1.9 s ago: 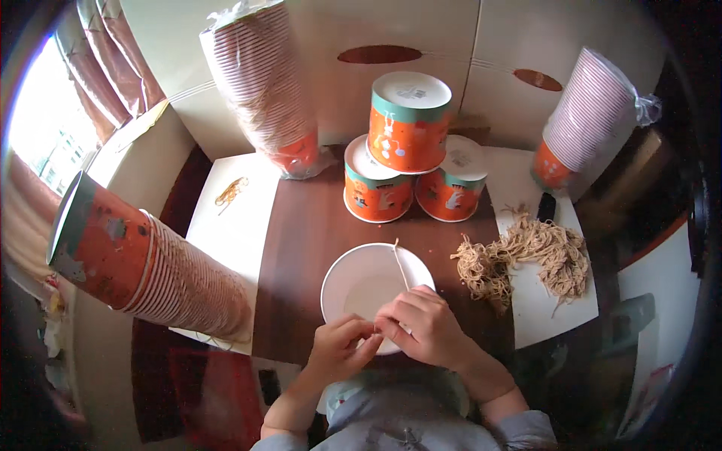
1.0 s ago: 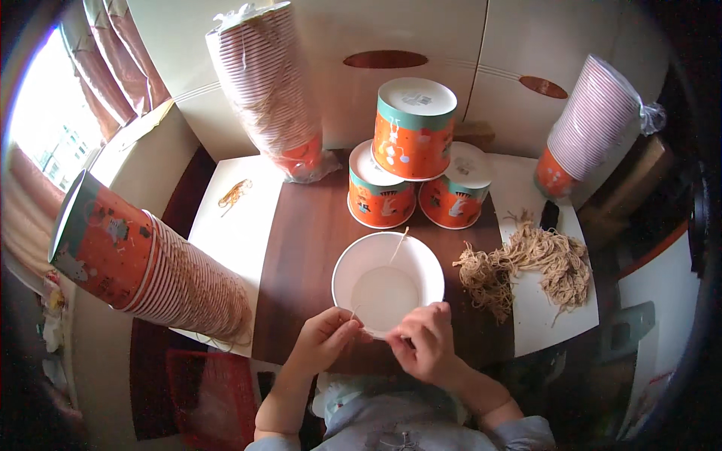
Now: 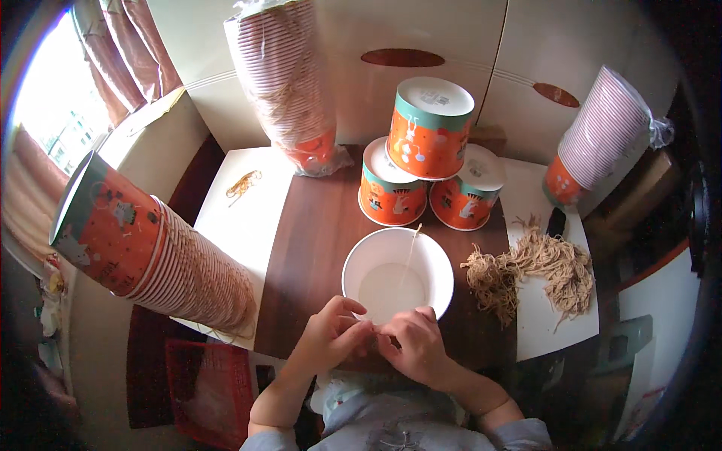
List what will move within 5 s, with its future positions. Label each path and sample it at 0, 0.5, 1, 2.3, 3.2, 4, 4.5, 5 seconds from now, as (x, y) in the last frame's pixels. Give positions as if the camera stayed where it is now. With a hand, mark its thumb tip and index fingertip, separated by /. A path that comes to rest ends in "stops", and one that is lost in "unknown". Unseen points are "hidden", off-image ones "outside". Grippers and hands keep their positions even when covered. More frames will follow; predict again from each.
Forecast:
left hand: (367, 325)/(361, 315) (375, 344)/(369, 333) (366, 337)/(365, 329) (370, 338)/(355, 310) (364, 333)/(374, 333) (362, 328)/(362, 322) (367, 333)/(368, 322) (371, 334)/(368, 332)

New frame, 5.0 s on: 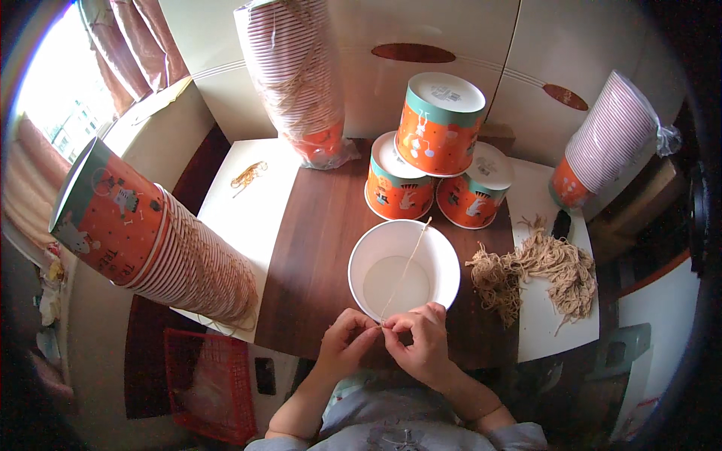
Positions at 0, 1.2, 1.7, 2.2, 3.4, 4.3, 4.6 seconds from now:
orange and teal paper bucket: (404, 272) (405, 277) (405, 277) (406, 277) (403, 280) (396, 281) (395, 286)
piece of tan twine: (403, 273) (409, 271) (421, 279) (421, 280) (420, 280) (415, 282) (413, 284)
right hand: (388, 328)/(398, 327) (381, 336)/(391, 323) (382, 334)/(389, 323) (389, 328)/(392, 320) (390, 329)/(397, 322) (387, 329)/(394, 320) (411, 301)/(424, 291)

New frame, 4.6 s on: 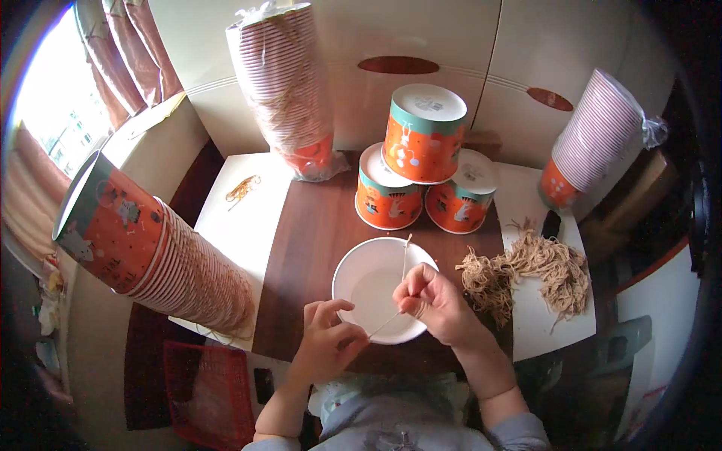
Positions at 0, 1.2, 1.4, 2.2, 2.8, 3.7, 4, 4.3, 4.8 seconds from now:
orange and teal paper bucket: (385, 290) (345, 220) (115, 179) (90, 200) (101, 218) (108, 219) stops
orange and teal paper bucket: (424, 134) (424, 134) (424, 134) (424, 134) (424, 134) (441, 133) (455, 115) (426, 266) (422, 297)
piece of tan twine: (403, 288) (373, 356) (248, 338) (154, 269) hidden hidden hidden hidden hidden
left hand: (364, 340)/(362, 337) (281, 290)/(271, 287) (120, 298)/(101, 292) (90, 264)/(87, 257) (68, 228)/(45, 205) (421, 139)/(421, 108) (410, 133)/(409, 119) (325, 247)/(341, 244) (363, 310)/(373, 300)
right hand: (400, 303)/(412, 293) (391, 410)/(384, 400) (289, 391)/(266, 383) (161, 327)/(141, 307) (272, 377)/(257, 366) (417, 318)/(418, 312) (422, 315)/(423, 310) (480, 272)/(486, 268) (557, 209)/(552, 210)

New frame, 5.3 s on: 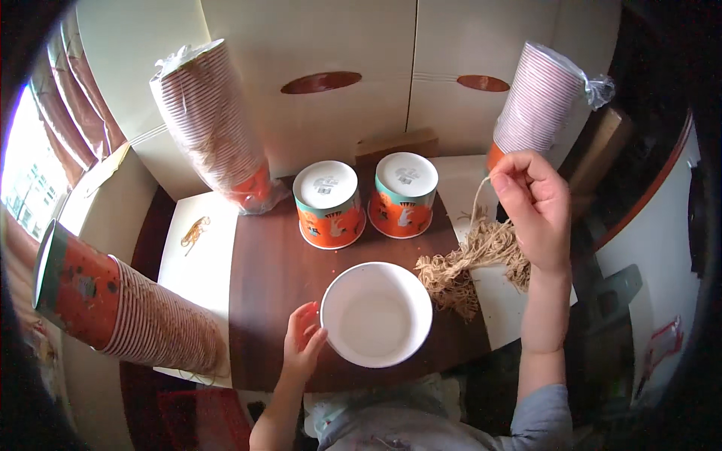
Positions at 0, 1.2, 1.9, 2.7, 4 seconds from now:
orange and teal paper bucket: (376, 315) (376, 315) (376, 315) (376, 315) (412, 335)
piece of tan twine: (477, 198) (410, 230) (378, 280) (388, 299) (367, 335)
left hand: (323, 328)/(314, 307) (324, 243)/(323, 240) (365, 284)/(365, 275) (374, 301)/(375, 295) (368, 352)/(364, 326)
right hand: (500, 171)/(498, 172) (498, 227)/(496, 229) (436, 287)/(430, 252) (398, 298)/(393, 290) (383, 340)/(386, 338)

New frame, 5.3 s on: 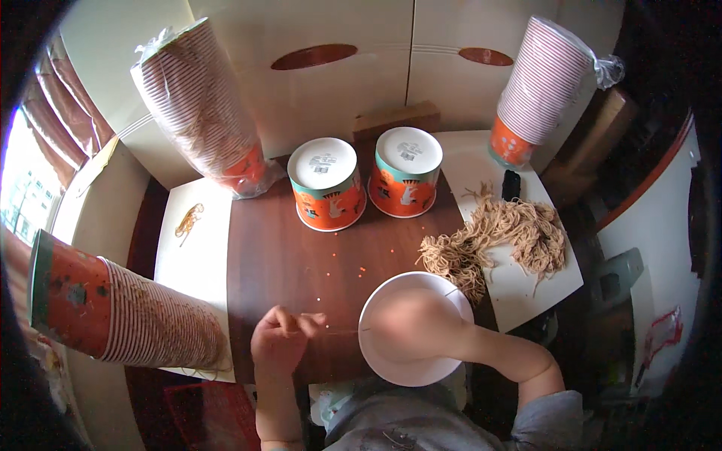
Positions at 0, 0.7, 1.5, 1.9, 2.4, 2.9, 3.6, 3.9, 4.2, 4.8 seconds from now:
piece of tan twine: (347, 330) (372, 323) (358, 336) (354, 332) (359, 326) (359, 324) (357, 322) (357, 322) (355, 333) (352, 332)
left hand: (283, 331)/(287, 336) (365, 331)/(366, 326) (354, 331)/(344, 320) (345, 332)/(337, 322) (358, 334)/(353, 327) (358, 332)/(353, 324) (355, 322)/(352, 312) (358, 330)/(358, 316) (351, 325)/(354, 316) (338, 327)/(343, 333)
right hand: (386, 329)/(392, 324) (385, 324)/(379, 318) (361, 335)/(349, 310) (360, 332)/(362, 317) (364, 325)/(364, 312) (363, 324)/(364, 310) (362, 324)/(362, 311) (359, 321)/(364, 307) (359, 321)/(363, 310) (359, 329)/(358, 320)

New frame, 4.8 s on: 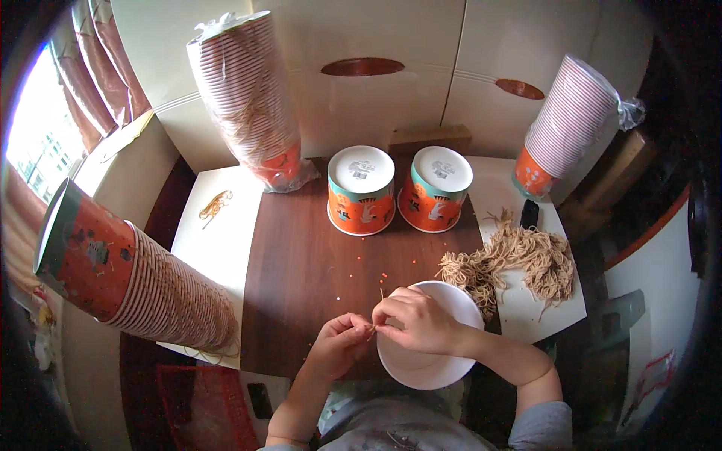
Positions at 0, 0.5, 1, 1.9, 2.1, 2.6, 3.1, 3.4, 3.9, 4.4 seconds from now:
orange and teal paper bucket: (430, 335) (424, 339) (422, 337) (408, 341) (406, 341) (413, 326) stops
piece of tan twine: (372, 330) (374, 332) (367, 328) (371, 327) (369, 328) (367, 327) (363, 328) (370, 328) (382, 326) (404, 313)
right hand: (380, 327)/(381, 319) (380, 337)/(380, 326) (372, 326)/(376, 320) (377, 326)/(379, 320) (376, 328)/(378, 324) (377, 335)/(378, 326) (375, 331)/(375, 320) (376, 330)/(378, 326) (379, 319)/(386, 323) (448, 301)/(470, 284)

